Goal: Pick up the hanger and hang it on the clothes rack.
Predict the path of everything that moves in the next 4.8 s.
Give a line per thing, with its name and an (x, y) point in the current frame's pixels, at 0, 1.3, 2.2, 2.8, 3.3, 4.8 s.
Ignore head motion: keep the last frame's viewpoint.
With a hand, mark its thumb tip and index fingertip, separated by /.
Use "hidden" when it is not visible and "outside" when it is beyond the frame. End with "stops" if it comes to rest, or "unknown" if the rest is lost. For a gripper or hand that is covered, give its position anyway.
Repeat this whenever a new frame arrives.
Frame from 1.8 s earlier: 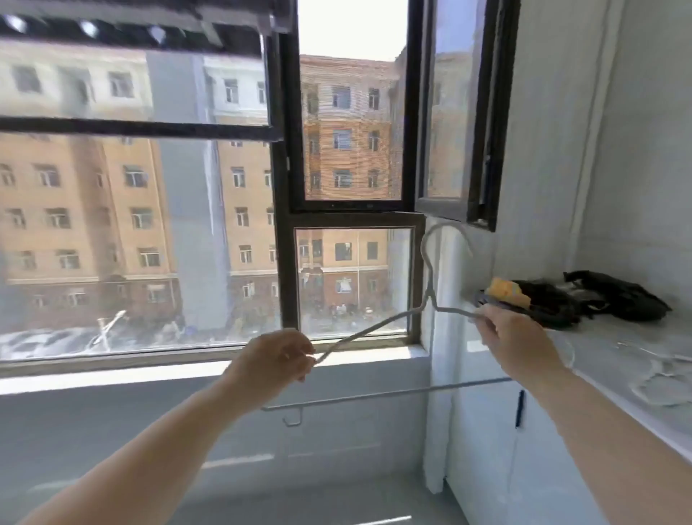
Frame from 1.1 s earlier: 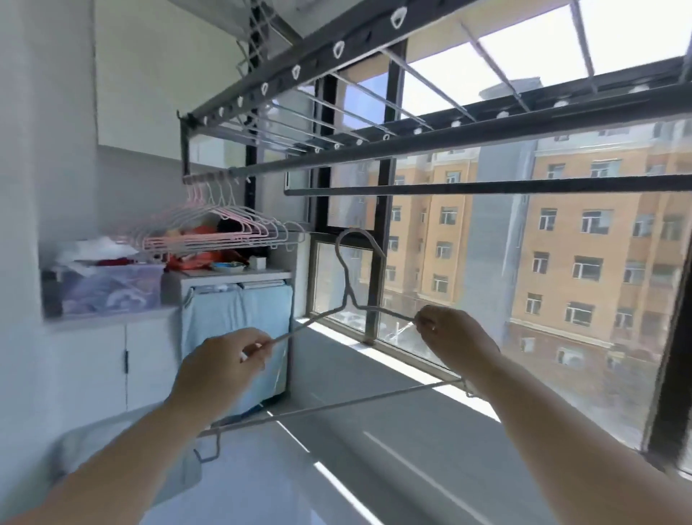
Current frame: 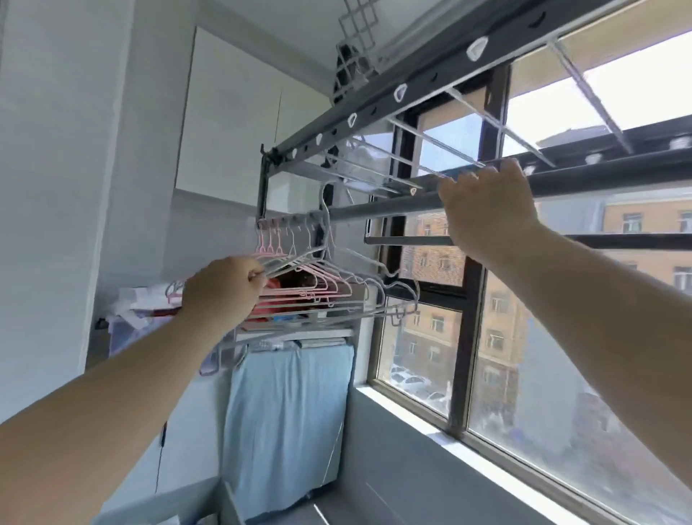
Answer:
grey wire hanger: (314, 287) (354, 304) (337, 296) stops
left hand: (259, 267)/(259, 285) (303, 275)/(306, 278) (372, 304)/(371, 294) unknown
right hand: (453, 200)/(447, 178) (466, 211)/(457, 180) (562, 279)/(542, 248) unknown

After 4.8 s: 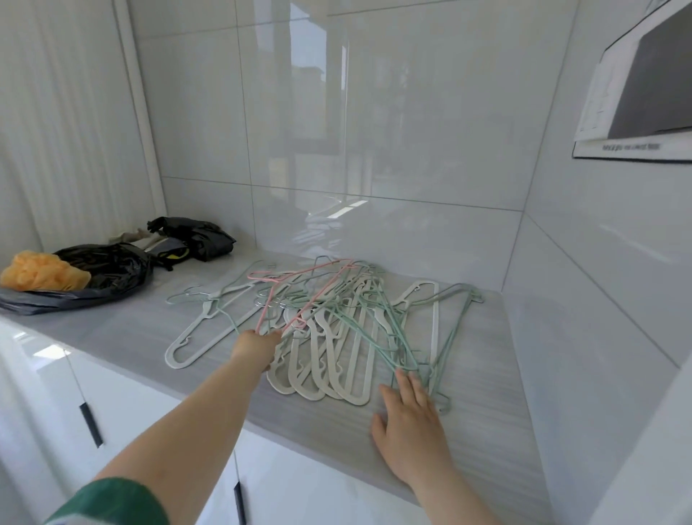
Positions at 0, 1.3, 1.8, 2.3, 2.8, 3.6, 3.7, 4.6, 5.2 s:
pink wire hanger: (311, 290) (229, 290) hidden hidden hidden hidden hidden hidden hidden
left hand: (278, 334)/(269, 343) outside/(22, 333) unknown
right hand: (373, 404)/(375, 370) (316, 310)/(324, 271) unknown

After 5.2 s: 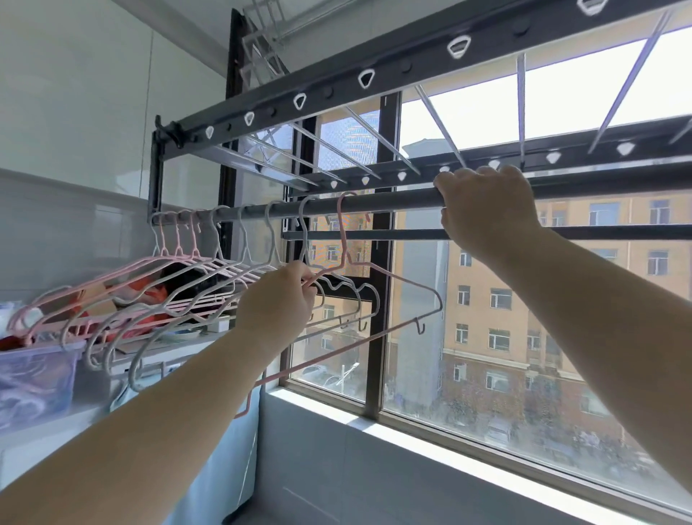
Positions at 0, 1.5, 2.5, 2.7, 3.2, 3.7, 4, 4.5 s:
left hand: (311, 278)/(311, 268) outside unknown

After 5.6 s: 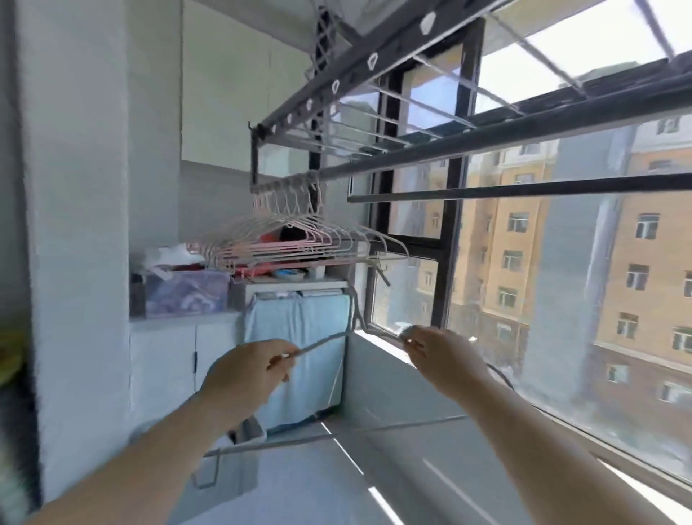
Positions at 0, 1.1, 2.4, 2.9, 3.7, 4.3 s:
grey wire hanger: (348, 384) (308, 226) (349, 246) hidden hidden hidden
left hand: (293, 353)/(303, 356) (285, 214)/(292, 213) (468, 330)/(479, 335) unknown
right hand: (404, 336)/(394, 333) (364, 168)/(364, 156) (524, 269)/(528, 255) unknown

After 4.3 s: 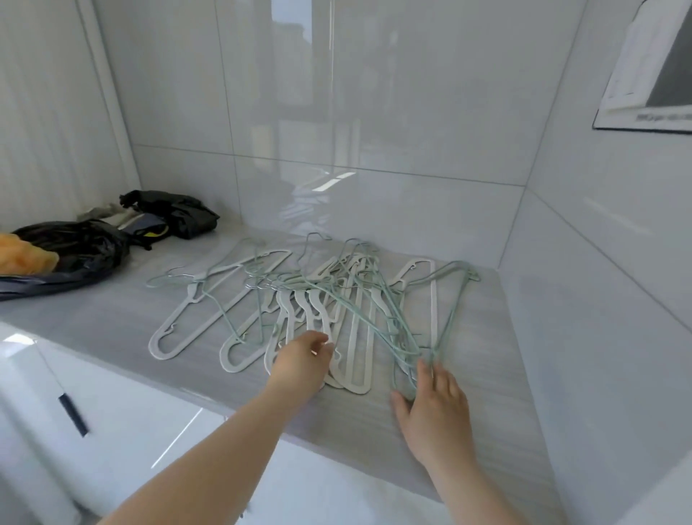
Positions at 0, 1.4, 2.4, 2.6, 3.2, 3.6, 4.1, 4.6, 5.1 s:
green wire hanger: (341, 303) (284, 271) (197, 273) (186, 269) (230, 344) outside hidden hidden hidden
left hand: (328, 341)/(326, 335) (242, 318)/(251, 311) (87, 354)/(114, 338) (63, 367)/(92, 349) outside unknown
right hand: (393, 383)/(419, 348) (388, 378)/(421, 337) (364, 389)/(360, 361) (358, 407)/(359, 372) (224, 269)/(221, 245) unknown

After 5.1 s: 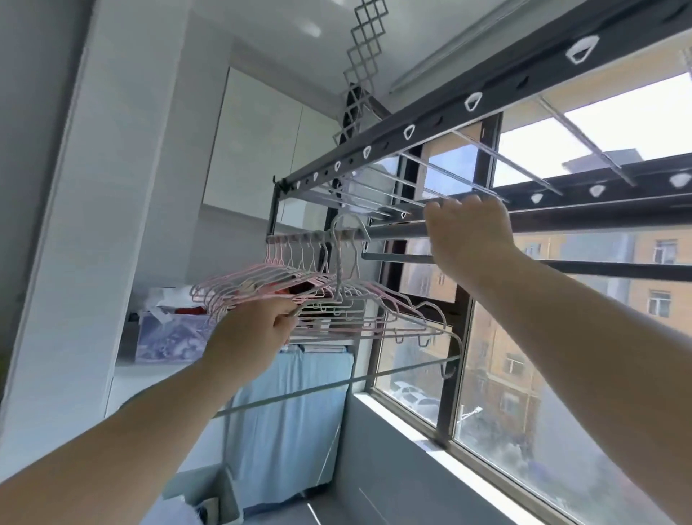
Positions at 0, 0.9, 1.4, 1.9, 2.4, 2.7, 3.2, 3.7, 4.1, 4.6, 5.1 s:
green wire hanger: (330, 344) (419, 334) (428, 337) (414, 331) (414, 331) hidden hidden hidden hidden hidden hidden
left hand: (293, 309)/(296, 314) (344, 291)/(350, 295) (346, 293)/(351, 300) (347, 293)/(348, 275) outside unknown
right hand: (439, 229)/(434, 208) (456, 237)/(452, 216) (457, 245)/(455, 219) (487, 277)/(476, 252) outside unknown

